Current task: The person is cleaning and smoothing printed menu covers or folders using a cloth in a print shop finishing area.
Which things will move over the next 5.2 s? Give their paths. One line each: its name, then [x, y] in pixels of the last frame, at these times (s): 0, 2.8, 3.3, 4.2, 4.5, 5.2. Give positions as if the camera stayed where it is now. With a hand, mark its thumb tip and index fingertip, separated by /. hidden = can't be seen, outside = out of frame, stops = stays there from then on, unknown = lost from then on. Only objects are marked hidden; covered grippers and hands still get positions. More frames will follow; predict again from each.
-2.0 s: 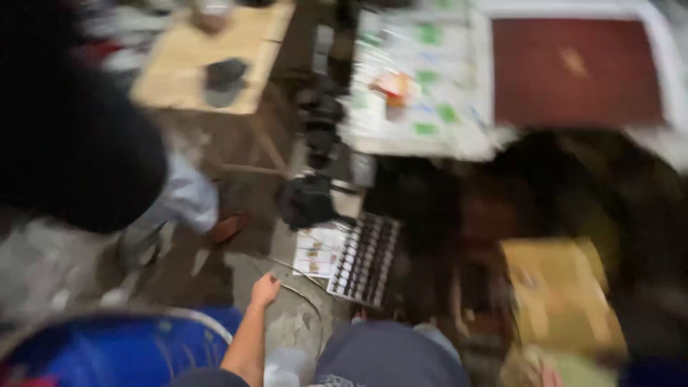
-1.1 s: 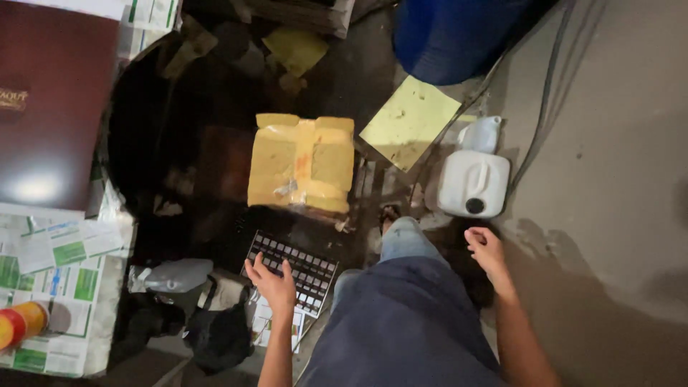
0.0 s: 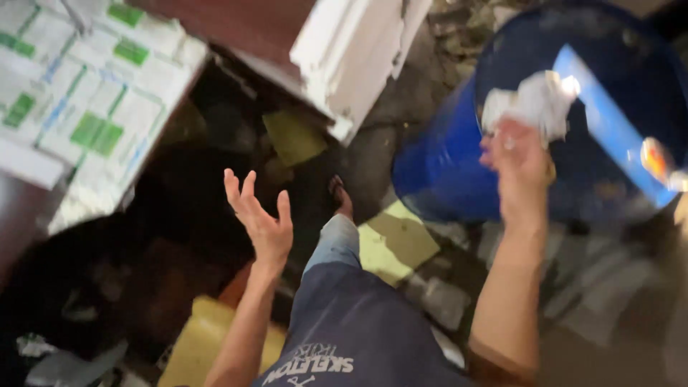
right hand: [495, 139]/[500, 127] outside outside outside outside outside

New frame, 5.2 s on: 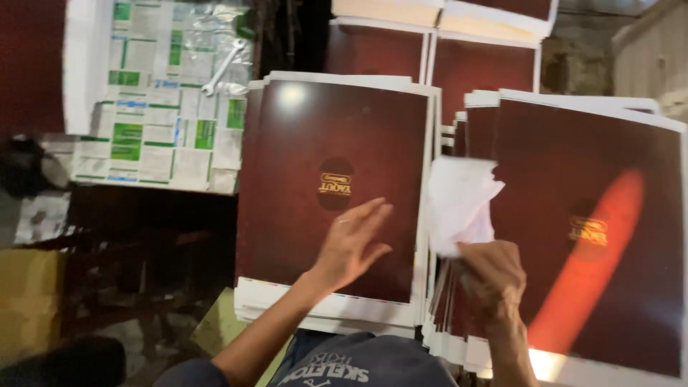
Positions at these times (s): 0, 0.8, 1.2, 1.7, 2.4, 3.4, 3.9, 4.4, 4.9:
white cloth: [462, 204] [380, 235] [343, 203] [144, 219] [85, 248] outside outside outside [23, 139]
left hand: [385, 245]/[384, 210] [361, 205]/[374, 213] [316, 195]/[335, 203] [147, 209]/[167, 216] [103, 230]/[135, 230] outside/[18, 145] outside outside/[22, 146] [38, 111]/[52, 115]
right hand: [462, 257]/[469, 245] [413, 219]/[423, 223] [349, 210]/[349, 203] [169, 228]/[172, 217] [81, 257]/[80, 237] outside/[13, 124] outside [13, 158]/[11, 155] [41, 135]/[42, 129]

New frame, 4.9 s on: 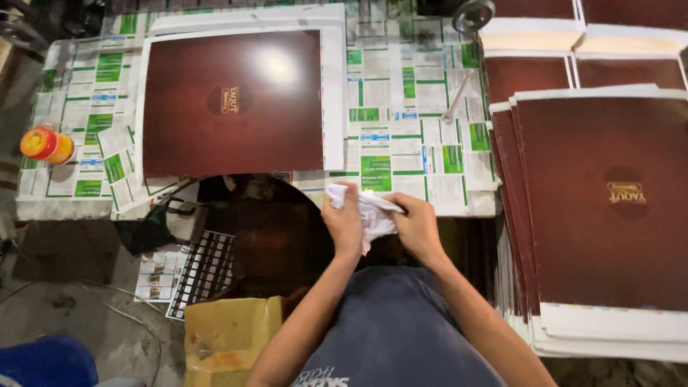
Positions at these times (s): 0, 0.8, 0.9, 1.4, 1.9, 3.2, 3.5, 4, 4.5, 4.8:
white cloth: [371, 213] [424, 216] [430, 219] [445, 211] [463, 203] hidden [413, 149] stops
maroon printed cover sheet: [233, 102] [233, 102] [233, 102] [233, 102] [233, 102] [233, 102] [233, 102] [242, 112] [209, 76] [234, 58]
left hand: [351, 187]/[352, 190] [412, 181]/[415, 186] [415, 180]/[419, 188] [443, 189]/[465, 182] [484, 248]/[459, 219] [188, 334]/[185, 337] [159, 184]/[166, 181] [247, 206]/[247, 197] [249, 203]/[240, 166] [249, 205]/[240, 167]
right hand: [382, 206]/[381, 200] [437, 180]/[434, 197] [450, 179]/[434, 193] [454, 184]/[453, 190] [433, 158]/[438, 183] unknown

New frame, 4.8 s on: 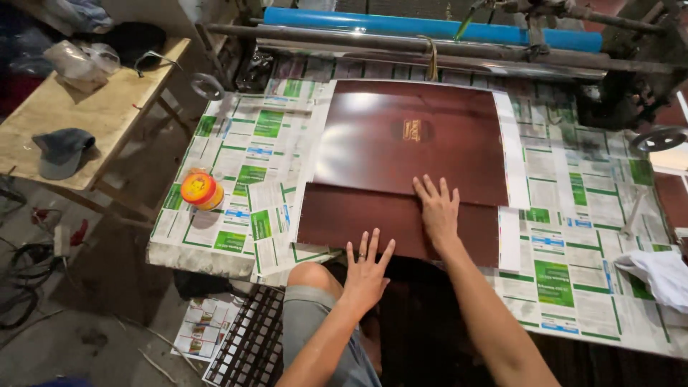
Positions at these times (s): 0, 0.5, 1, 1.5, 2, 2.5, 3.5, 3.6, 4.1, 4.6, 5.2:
maroon printed cover sheet: [413, 134] [417, 99] [428, 6] [428, 6] [428, 6] [428, 6] [428, 6] [428, 6] [428, 6] hidden hidden
maroon printed cover sheet: [392, 223] [392, 223] [392, 223] [392, 223] [407, 200] [417, 170] [424, 104] [425, 97] [427, 4] stops
left hand: [386, 281]/[393, 241] [385, 278]/[391, 237] [382, 263]/[389, 237] [378, 258]/[384, 241] [392, 271]/[399, 248] [392, 275]/[397, 247] [391, 270]/[397, 248] [390, 268]/[396, 247] [390, 263]/[395, 244] [386, 262]/[394, 244] [389, 257]/[390, 240]
right hand: [428, 199]/[416, 178] [431, 152]/[419, 132] [418, 187]/[411, 168] [425, 261]/[416, 235] [442, 231]/[431, 207] [401, 245]/[409, 216] [411, 174]/[423, 146] [411, 169]/[424, 140] [408, 202]/[422, 171] [412, 235]/[426, 204] [416, 269]/[410, 244]

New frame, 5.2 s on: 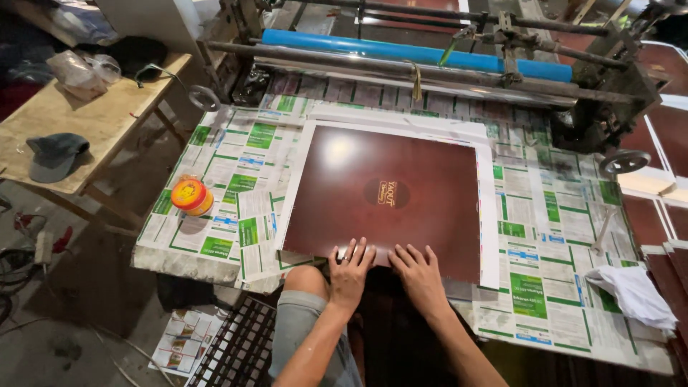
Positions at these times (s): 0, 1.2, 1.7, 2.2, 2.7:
maroon printed cover sheet: [387, 193] [392, 168] [396, 127] [397, 110] [399, 101]
left hand: [371, 263]/[372, 246] [380, 285]/[391, 259] [380, 286]/[392, 257] [378, 280]/[391, 255] [377, 280]/[390, 255]
right hand: [396, 276]/[391, 251] [387, 242]/[394, 215] [387, 197]/[398, 170] [387, 180]/[402, 154] [395, 261]/[405, 236]

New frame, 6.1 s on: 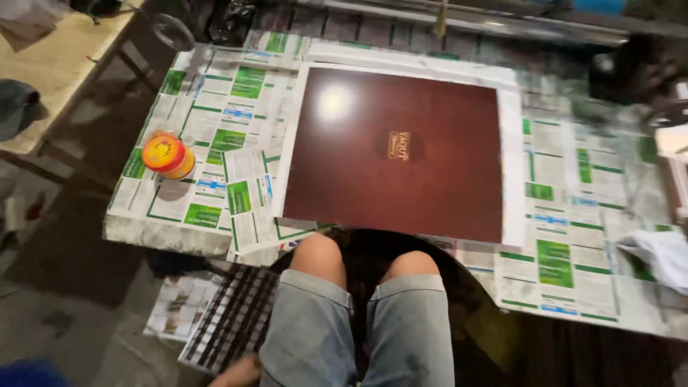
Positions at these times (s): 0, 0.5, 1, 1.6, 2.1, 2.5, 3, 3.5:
white cloth: [659, 256] [659, 256] [659, 256] [659, 256] [659, 256] [659, 256] [655, 231] [402, 188]
left hand: [258, 329]/[257, 323] [252, 280]/[261, 271] [278, 259]/[282, 251] [366, 189]/[363, 181] [374, 184]/[372, 174] [376, 187]/[376, 182] [369, 190]/[369, 183] [350, 217]/[353, 203]

